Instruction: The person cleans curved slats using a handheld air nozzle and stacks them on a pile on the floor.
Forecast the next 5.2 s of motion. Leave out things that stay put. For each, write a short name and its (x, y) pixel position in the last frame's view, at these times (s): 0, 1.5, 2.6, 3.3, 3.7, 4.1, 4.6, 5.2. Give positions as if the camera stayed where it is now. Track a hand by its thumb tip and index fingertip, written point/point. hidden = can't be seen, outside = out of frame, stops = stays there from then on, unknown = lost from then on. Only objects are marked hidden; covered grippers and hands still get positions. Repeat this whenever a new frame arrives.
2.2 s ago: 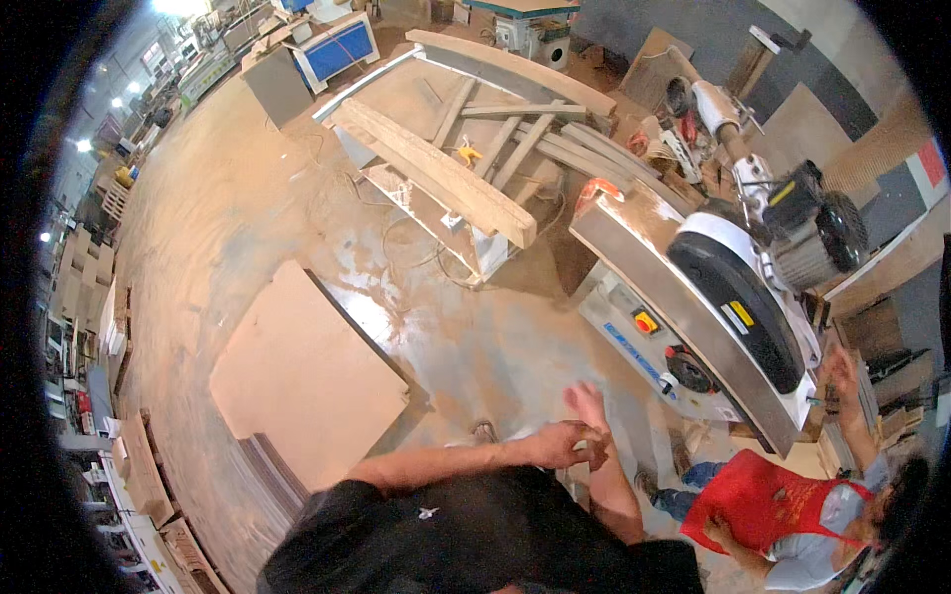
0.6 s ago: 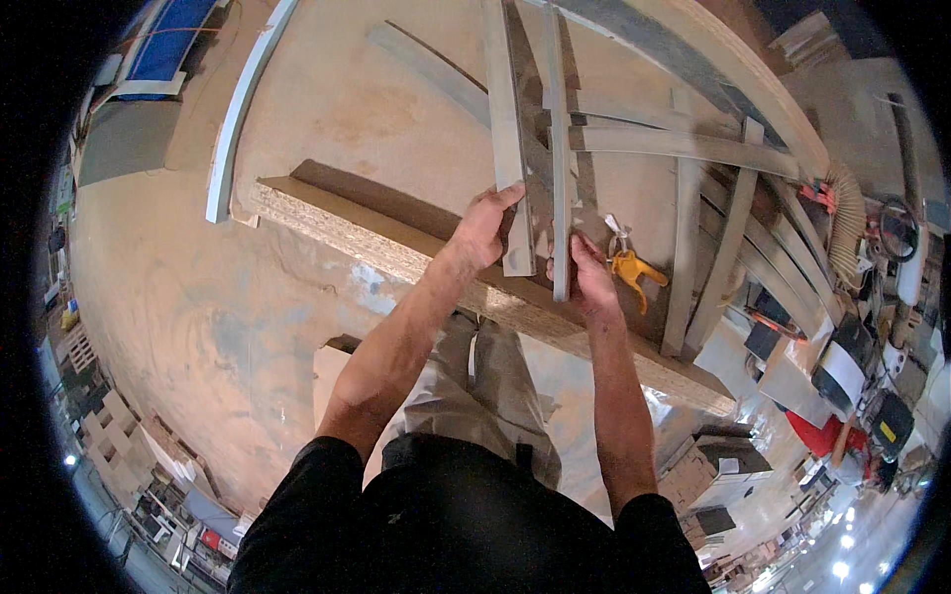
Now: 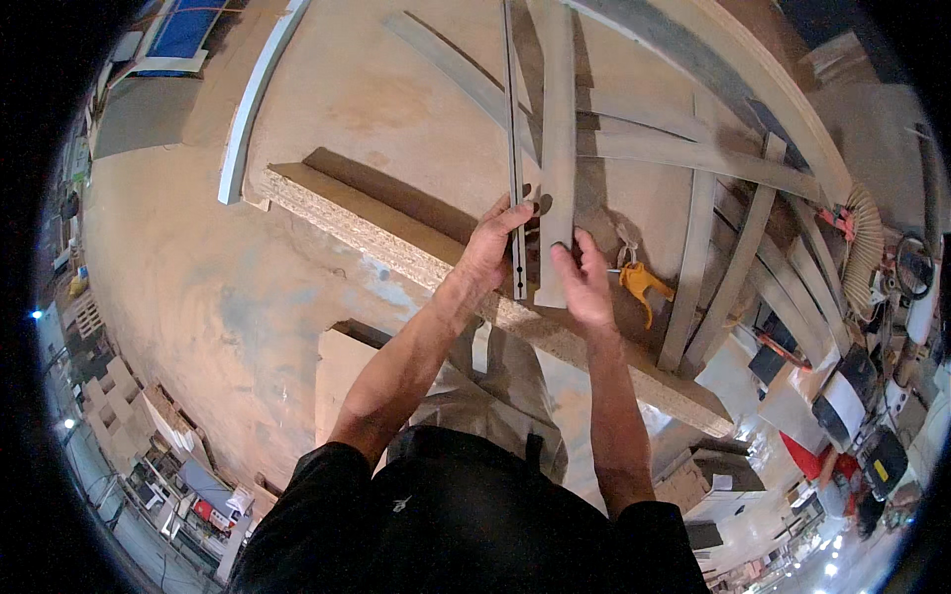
narrow bundle of grey slats: (514, 148) (431, 146) (430, 162) (409, 165) (403, 154) (401, 148) (340, 129) (327, 106)
grey slat: (557, 148) (439, 146) hidden hidden hidden hidden hidden hidden
grey slat: (473, 82) (477, 117) (439, 157) hidden hidden hidden hidden hidden
grey slat: (698, 156) (698, 156) (551, 134) (427, 154) hidden hidden hidden hidden
grey slat: (740, 260) (740, 260) (740, 260) (701, 187) (478, 123) (387, 120) hidden hidden
left hand: (530, 204)/(535, 193) (410, 139)/(433, 120) (413, 159)/(439, 137) (372, 149)/(398, 124) (390, 145)/(417, 118) (389, 135)/(409, 106) (282, 119)/(298, 88) (410, 183)/(430, 149)
right hand: (553, 249)/(559, 230) (571, 210)/(577, 184) (559, 132)/(563, 119) (692, 239)/(717, 231) (493, 140)/(495, 122) (421, 147)/(429, 113) (363, 159)/(376, 105) (654, 309)/(688, 295)

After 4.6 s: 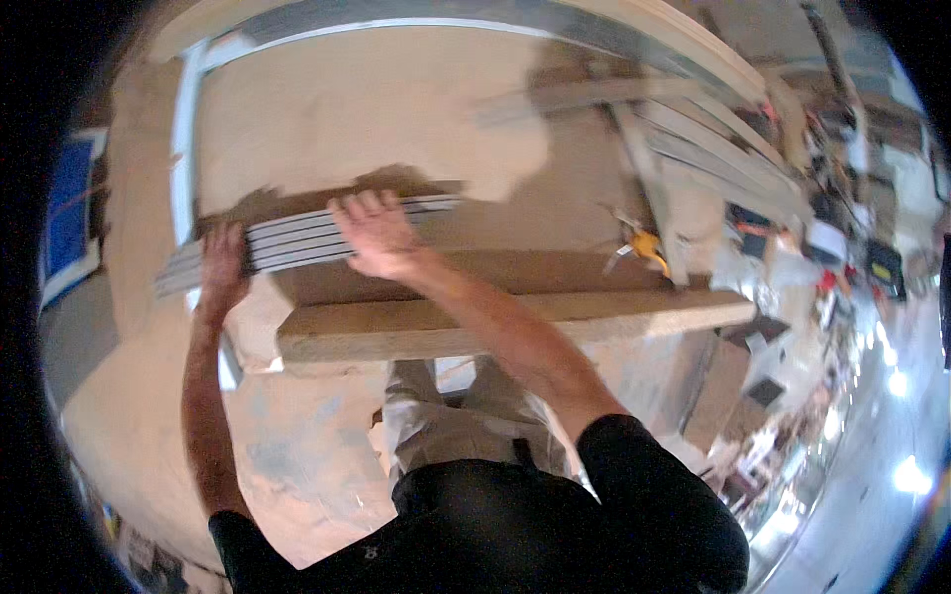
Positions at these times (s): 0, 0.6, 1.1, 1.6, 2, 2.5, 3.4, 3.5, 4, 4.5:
yellow air nozzle: (643, 245) (643, 245) (633, 250) (749, 307) (436, 341) (355, 294) (213, 290) (198, 288) (162, 315) (204, 309)
narrow bundle of grey slats: (302, 241) (276, 229) stops
grey slat: (649, 186) (649, 186) (612, 199) (652, 200) (639, 193) (639, 193) hidden hidden hidden hidden
left hand: (238, 261)/(239, 222) (420, 265)/(425, 226) (600, 194)/(581, 183) (647, 254)/(633, 258) (455, 343)/(462, 322) (357, 322)/(343, 313) (220, 309)/(214, 303) (222, 300)/(218, 292) (186, 314)/(184, 313) (213, 321)/(205, 319)
right hand: (355, 263)/(340, 204) (650, 258)/(671, 234) (654, 259)/(652, 245) (747, 326)/(747, 323) (489, 363)/(477, 365) (403, 233)/(409, 178) (375, 236)/(372, 183) (387, 236)/(384, 184) stops

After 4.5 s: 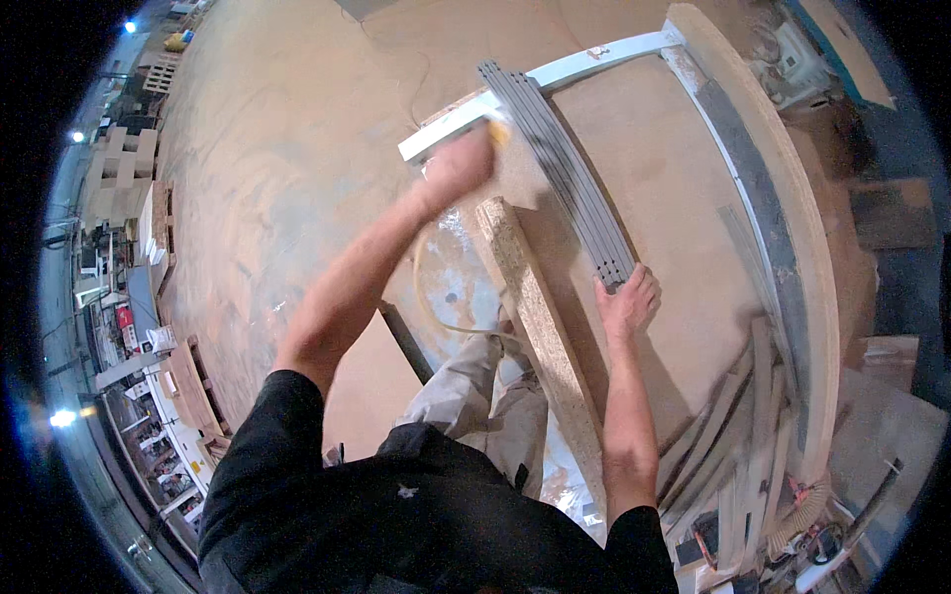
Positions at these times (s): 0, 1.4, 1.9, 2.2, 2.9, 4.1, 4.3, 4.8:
yellow air nozzle: (496, 134) (654, 377) (649, 377) (646, 377) stops
wide bundle of grey slats: hidden hidden hidden (698, 392) (704, 391) (689, 378) (693, 373) (688, 390)
left hand: (486, 146)/(480, 135) (631, 386)/(642, 361) (695, 378)/(717, 368) (701, 401)/(709, 399) (713, 357)/(737, 375) (693, 348)/(707, 358) (691, 354)/(707, 363) (693, 352)/(711, 369)
right hand: (599, 283)/(643, 264) (725, 420)/(751, 411) (706, 420)/(730, 415) (662, 464)/(694, 463) (660, 441)/(691, 440) (701, 435)/(725, 435) (693, 423)/(702, 423) (688, 439)/(700, 438)

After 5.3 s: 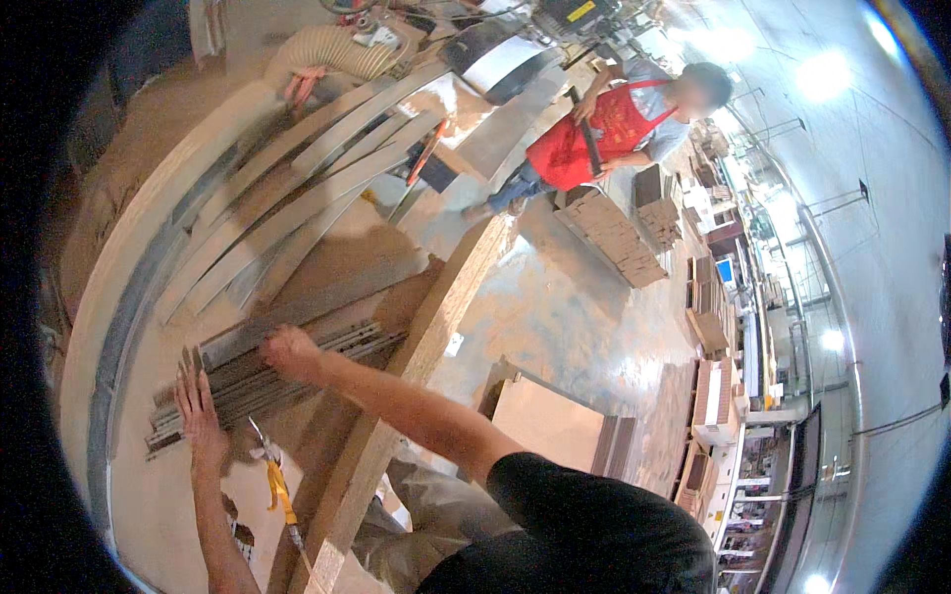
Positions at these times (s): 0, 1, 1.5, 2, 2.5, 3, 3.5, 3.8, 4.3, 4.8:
wide bundle of grey slats: (267, 389) (253, 387) (243, 399) (236, 402) (226, 408) (239, 410) stops
left hand: (224, 417)/(202, 368) (211, 448)/(182, 399) (220, 454)/(180, 402) (221, 451)/(177, 401) (136, 469)/(117, 478) (135, 463)/(137, 467) (139, 458)/(145, 461) stops
right hand: (279, 364)/(271, 352) (334, 321)/(337, 313) (336, 317)/(337, 309) (326, 323)/(327, 311) (316, 332)/(322, 309) (316, 335)/(324, 311) stops

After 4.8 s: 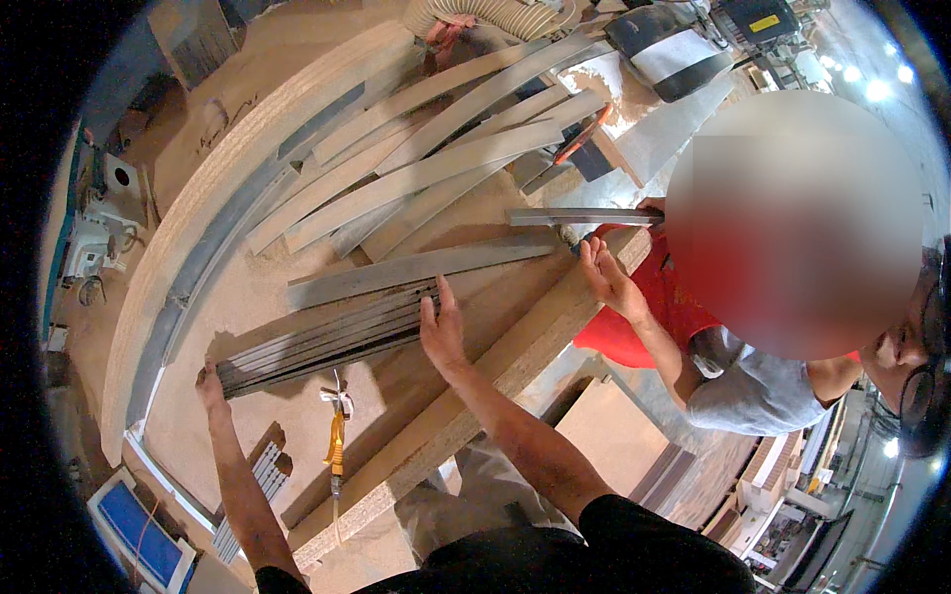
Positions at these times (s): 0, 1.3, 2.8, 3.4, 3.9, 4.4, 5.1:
long grey slat: (421, 267) (421, 267) (421, 267) (421, 267) (421, 267) (408, 266) (376, 273)
left hand: (207, 355)/(214, 360) (208, 346)/(217, 344) (291, 373)/(275, 326) (296, 371)/(279, 326) (291, 372)/(277, 327) (293, 378)/(277, 329) (302, 372)/(276, 326)
right hand: (424, 299)/(440, 276) (415, 345)/(409, 280) (415, 331)/(404, 289) (425, 329)/(408, 283) (452, 287)/(449, 251) (479, 266)/(465, 237) (446, 263)/(437, 253)

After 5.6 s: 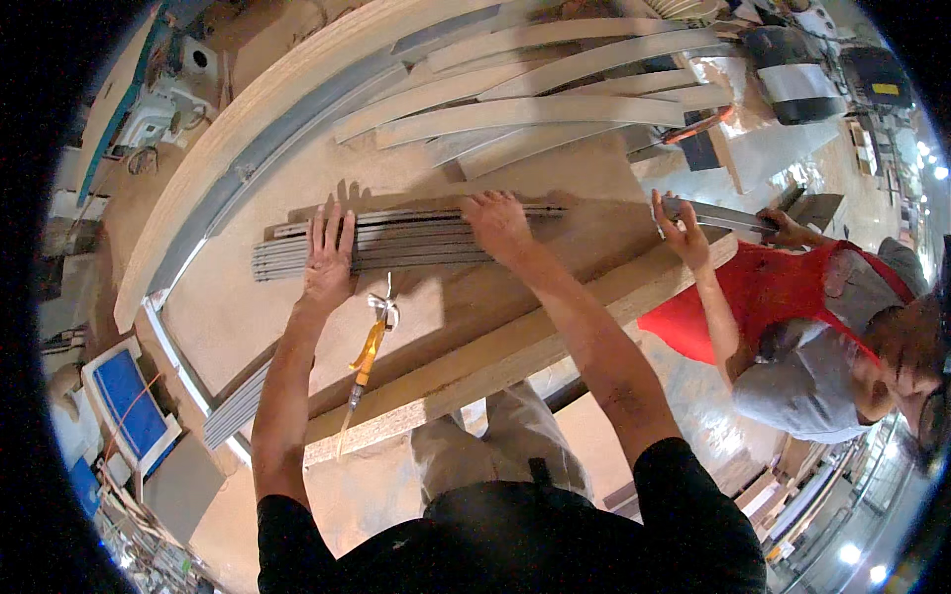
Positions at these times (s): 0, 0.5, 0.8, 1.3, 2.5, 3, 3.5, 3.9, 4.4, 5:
yellow air nozzle: (369, 347) (369, 347) (369, 347) (369, 347) (369, 347) (369, 347) (369, 347) (394, 321) (362, 362) (288, 385)
wide bundle of grey slats: (394, 242) (391, 244) (400, 240) (398, 246) (364, 248) (235, 345) (233, 351) stops
left hand: (364, 264)/(350, 210) (358, 271)/(353, 206) (358, 270)/(352, 206) (362, 270)/(359, 213) (375, 268)/(370, 204) (249, 362)/(216, 317) (234, 375)/(207, 347) (412, 338)/(395, 318) (384, 389)/(339, 360) (311, 396)/(278, 388)
right hand: (474, 215)/(466, 204) (560, 217)/(575, 205) (535, 220)/(541, 207) (579, 144)/(585, 99) (467, 263)/(439, 194) (295, 324)/(238, 290) (292, 332)/(247, 297) (391, 287)/(380, 257) (341, 311)/(366, 306) (286, 319)/(268, 270)

